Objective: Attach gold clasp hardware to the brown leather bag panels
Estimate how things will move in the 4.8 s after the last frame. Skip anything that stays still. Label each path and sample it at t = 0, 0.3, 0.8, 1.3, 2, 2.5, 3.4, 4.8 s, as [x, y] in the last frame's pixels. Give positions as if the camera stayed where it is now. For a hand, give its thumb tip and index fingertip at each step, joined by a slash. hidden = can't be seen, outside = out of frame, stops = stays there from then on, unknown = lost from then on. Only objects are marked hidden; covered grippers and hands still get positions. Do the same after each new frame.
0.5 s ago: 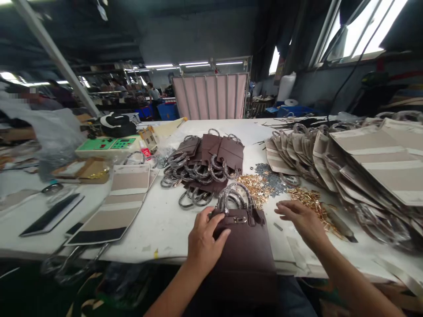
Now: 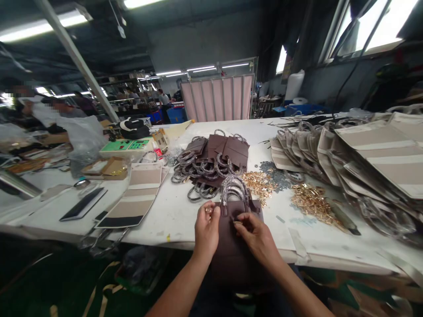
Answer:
brown leather bag panel with beige lining: [235, 247] [229, 248] [227, 250] [228, 249] [232, 250] [233, 248] [242, 233] [242, 243]
small gold clasp: [235, 222] [231, 222] [224, 223] hidden hidden [234, 217] [222, 209] hidden
left hand: [218, 208]/[215, 206] [214, 211]/[219, 211] [210, 214]/[218, 212] [216, 216]/[225, 213] [221, 217]/[229, 217] [223, 214]/[231, 208] [218, 210]/[209, 199] [292, 200]/[285, 190]
right hand: [237, 222]/[237, 217] [235, 221]/[235, 209] [228, 226]/[227, 223] [232, 225]/[230, 222] [234, 222]/[232, 220] [234, 220]/[236, 214] [302, 205]/[303, 207] [252, 215]/[249, 217]

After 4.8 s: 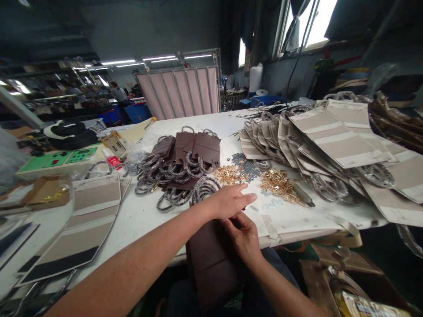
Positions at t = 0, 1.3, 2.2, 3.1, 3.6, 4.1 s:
brown leather bag panel with beige lining: [215, 255] [227, 247] [234, 249] [236, 257] [234, 259] [233, 256]
left hand: [258, 197]/[252, 186] [242, 194]/[244, 194] [234, 208]/[239, 197] [244, 213]/[245, 207] [243, 212]/[243, 209] [246, 213]/[248, 213]
right hand: [224, 219]/[222, 221] [237, 202]/[234, 196] [253, 210]/[252, 206] [254, 218]/[251, 212] [255, 217]/[249, 217] [253, 212]/[252, 197]

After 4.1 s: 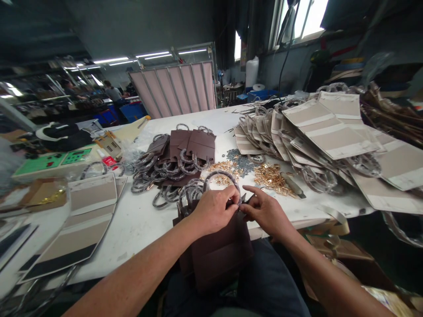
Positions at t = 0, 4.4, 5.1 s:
brown leather bag panel with beige lining: [221, 247] [209, 233] [209, 233]
small gold clasp: hidden [202, 269] [209, 251]
left hand: [234, 206]/[235, 206] [210, 283]/[210, 263] [209, 259]/[207, 244]

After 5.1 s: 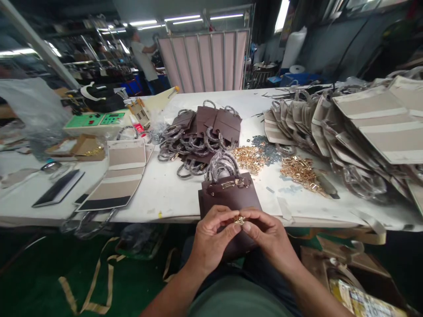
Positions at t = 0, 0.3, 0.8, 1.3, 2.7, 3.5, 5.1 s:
brown leather bag panel with beige lining: [231, 207] [229, 220] [229, 224] [234, 218] [239, 214] [241, 217] [231, 221]
small gold clasp: hidden hidden hidden [213, 194] [215, 191] [215, 192] [204, 203]
small gold clasp: [241, 220] [228, 196] [221, 201] hidden hidden hidden [224, 193]
left hand: [239, 227]/[238, 214] [214, 208]/[202, 191] [210, 191]/[199, 181] [209, 184]/[225, 183] [205, 179]/[227, 180] [209, 183]/[226, 182] [195, 195]/[212, 186]
right hand: [244, 225]/[239, 219] [232, 196]/[230, 202] [226, 202]/[223, 202] [243, 190]/[237, 186] [236, 189]/[229, 185] [231, 191]/[229, 188] [228, 211]/[219, 196]

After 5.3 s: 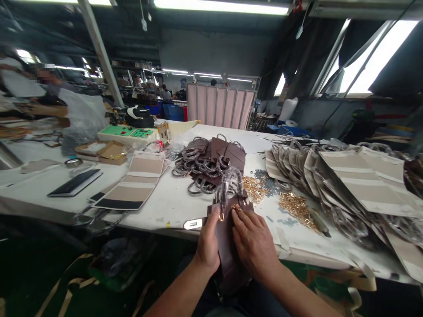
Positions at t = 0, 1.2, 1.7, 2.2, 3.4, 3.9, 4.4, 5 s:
brown leather bag panel with beige lining: [231, 247] [142, 212] [142, 181] stops
left hand: [218, 208]/[226, 202] [139, 188]/[133, 181] unknown
right hand: [238, 228]/[230, 211] [199, 170]/[189, 178] [265, 199]/[264, 200] [264, 193]/[264, 194] [245, 228]/[239, 227] unknown

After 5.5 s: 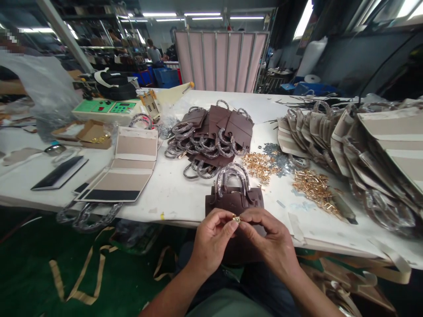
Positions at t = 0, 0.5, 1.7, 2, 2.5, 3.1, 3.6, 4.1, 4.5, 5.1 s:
brown leather bag panel with beige lining: [235, 210] [235, 210] [243, 227] [242, 226] [238, 226] [238, 227] [239, 228] [239, 230] [239, 233] [240, 234]
small gold clasp: [237, 219] [233, 215] [255, 205] [253, 206] hidden hidden hidden hidden [255, 211] [255, 212]
left hand: [237, 222]/[236, 221] [231, 219]/[234, 219] [233, 208]/[240, 208] [231, 205]/[240, 205] [230, 205]/[238, 205] [230, 205]/[237, 205] [231, 205]/[238, 206] [231, 205]/[238, 206] [231, 207]/[239, 208] [232, 210]/[239, 210]
right hand: [244, 224]/[243, 226] [236, 222]/[237, 216] [257, 207]/[251, 201] [255, 207]/[247, 202] [249, 205]/[242, 201] [249, 206]/[240, 201] [249, 208]/[240, 203] [249, 208]/[241, 204] [247, 209]/[242, 206] [247, 211]/[244, 211]

